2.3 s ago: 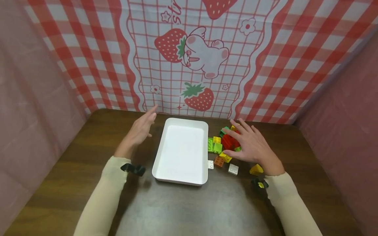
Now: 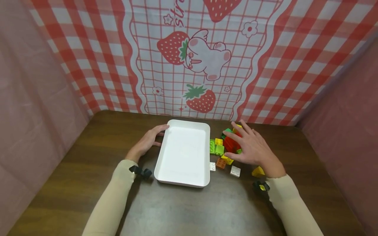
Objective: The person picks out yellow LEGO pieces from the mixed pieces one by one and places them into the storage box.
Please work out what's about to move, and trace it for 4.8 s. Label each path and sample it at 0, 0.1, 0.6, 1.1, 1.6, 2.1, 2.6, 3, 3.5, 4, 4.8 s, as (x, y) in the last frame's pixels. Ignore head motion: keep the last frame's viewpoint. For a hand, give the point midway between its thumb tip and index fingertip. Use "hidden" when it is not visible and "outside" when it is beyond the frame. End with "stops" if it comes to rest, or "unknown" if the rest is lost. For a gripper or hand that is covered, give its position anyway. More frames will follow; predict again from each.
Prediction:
left hand: (171, 125) (171, 125) (173, 131) stops
right hand: (228, 142) (228, 142) (231, 141) (235, 140) (248, 137) (249, 132) (251, 124) (245, 124) (242, 120) (239, 126) (237, 130)

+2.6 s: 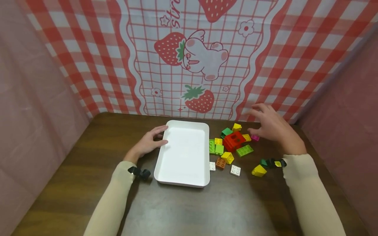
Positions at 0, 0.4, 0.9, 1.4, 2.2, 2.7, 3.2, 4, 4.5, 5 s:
small yellow LEGO brick: (237, 127) (237, 127) (237, 127) (237, 127) (237, 127) (237, 126) (236, 127) (235, 126) (238, 121) (241, 114)
right hand: (250, 123) (244, 123) (241, 119) (238, 125) (236, 130) (237, 131) (237, 131) (237, 131) (238, 129) (240, 121)

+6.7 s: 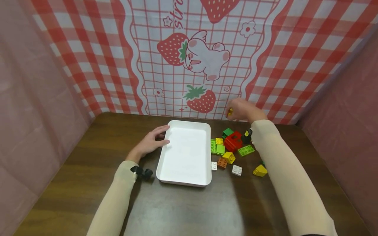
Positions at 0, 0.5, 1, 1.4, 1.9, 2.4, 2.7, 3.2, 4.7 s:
small yellow LEGO brick: (230, 112) (222, 112) (215, 114) (209, 115) (203, 114) (199, 117) (199, 121) (197, 129) (199, 134)
right hand: (230, 118) (222, 118) (216, 119) (209, 120) (203, 120) (201, 123) (200, 127) (199, 135) (201, 140)

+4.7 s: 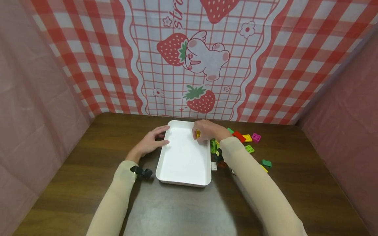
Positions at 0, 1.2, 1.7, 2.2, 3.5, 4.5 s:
right hand: (200, 140) (200, 138) (198, 132) (204, 134) (218, 140) (217, 142)

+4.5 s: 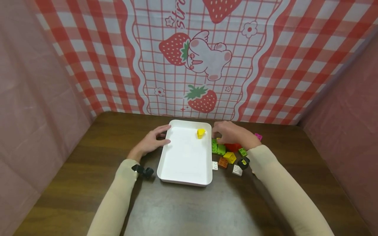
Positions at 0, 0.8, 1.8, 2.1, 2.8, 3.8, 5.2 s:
flat yellow square LEGO piece: (219, 140) (220, 140) (219, 140) (219, 140) (219, 140) (220, 130) (200, 127)
right hand: (218, 142) (221, 143) (219, 145) (219, 145) (220, 146) (221, 135) (202, 133)

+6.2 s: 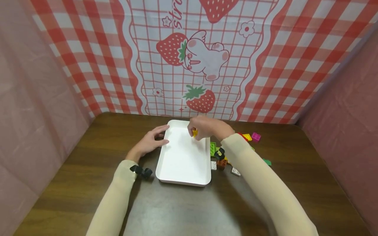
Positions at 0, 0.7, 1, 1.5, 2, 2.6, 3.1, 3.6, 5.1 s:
flat yellow square LEGO piece: (195, 132) (193, 140) (193, 143) stops
right hand: (198, 138) (197, 145) (198, 148) (199, 149) (199, 149) (198, 149) (198, 149) (199, 145) (210, 148)

